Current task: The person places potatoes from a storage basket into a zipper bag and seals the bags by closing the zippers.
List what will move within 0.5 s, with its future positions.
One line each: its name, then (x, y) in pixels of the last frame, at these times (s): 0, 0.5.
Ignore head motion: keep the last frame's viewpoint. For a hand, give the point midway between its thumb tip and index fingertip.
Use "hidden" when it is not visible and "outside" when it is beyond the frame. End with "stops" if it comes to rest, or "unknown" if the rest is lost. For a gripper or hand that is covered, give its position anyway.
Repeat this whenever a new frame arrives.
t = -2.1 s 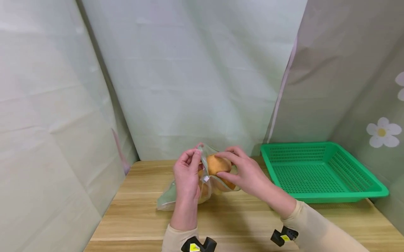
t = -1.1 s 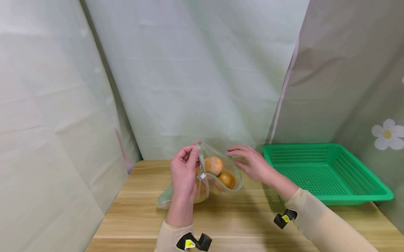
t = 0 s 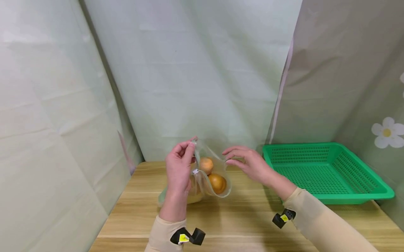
left hand: (188, 144) (179, 145)
right hand: (219, 164) (223, 149)

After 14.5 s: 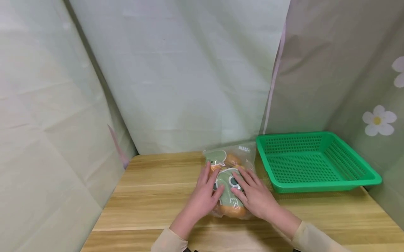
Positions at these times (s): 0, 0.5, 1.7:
clear zipper bag with green monster print: (229, 182) (220, 175) (199, 171)
left hand: (214, 177) (205, 168) (181, 163)
right hand: (226, 181) (217, 170) (192, 169)

